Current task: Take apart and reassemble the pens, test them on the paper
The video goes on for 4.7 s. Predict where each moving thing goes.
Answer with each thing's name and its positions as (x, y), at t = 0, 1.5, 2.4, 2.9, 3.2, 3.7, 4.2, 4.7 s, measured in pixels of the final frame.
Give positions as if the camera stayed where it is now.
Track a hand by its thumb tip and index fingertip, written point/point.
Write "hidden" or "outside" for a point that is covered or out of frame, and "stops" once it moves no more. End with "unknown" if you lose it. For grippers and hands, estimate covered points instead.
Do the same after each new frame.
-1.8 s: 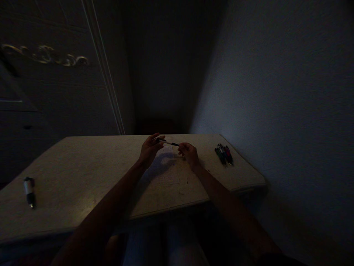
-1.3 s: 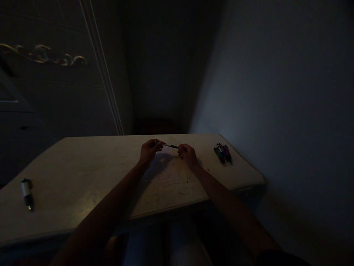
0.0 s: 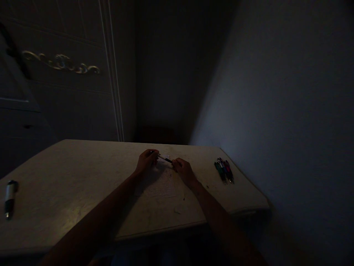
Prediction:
left hand: (159, 151)/(158, 153) (161, 154)/(157, 147) (157, 149)/(154, 145) (153, 145)/(147, 147) (158, 149)/(152, 149) (160, 150)/(154, 148) (164, 153)/(158, 153) (164, 151)/(159, 147)
right hand: (172, 161)/(173, 168) (173, 163)/(174, 165) (170, 163)/(173, 156) (168, 168)/(170, 158) (170, 168)/(170, 159) (173, 160)/(171, 160) (166, 168)/(166, 172) (167, 166)/(167, 170)

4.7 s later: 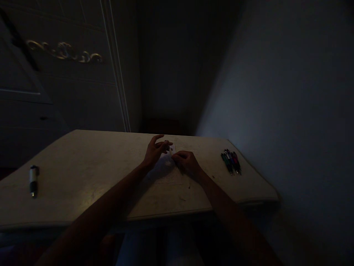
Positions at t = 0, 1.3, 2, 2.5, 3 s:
black and white pen: (170, 154) (184, 154) (186, 154) (191, 150) (192, 149)
left hand: (169, 141)/(165, 136) (165, 153)/(162, 148) (165, 152)/(161, 147) (165, 152)/(161, 147) (148, 139)/(150, 138)
right hand: (172, 156)/(173, 159) (177, 156)/(177, 158) (179, 155)/(180, 159) (184, 150)/(183, 153) (186, 148)/(185, 152)

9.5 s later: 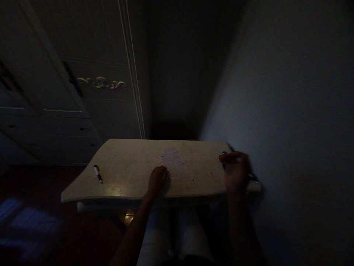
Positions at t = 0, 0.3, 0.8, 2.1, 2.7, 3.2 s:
black and white pen: (239, 159) (197, 162) (186, 151) stops
scribbled sheet of paper: (174, 161) (174, 161) (174, 161) (177, 166) stops
left hand: (166, 170)/(167, 169) (166, 172)/(167, 170) (164, 150)/(164, 148) (162, 151)/(164, 151) (166, 153)/(167, 152) (167, 155)/(168, 153)
right hand: (221, 158)/(216, 153) (195, 156)/(188, 159) (179, 150)/(178, 150) stops

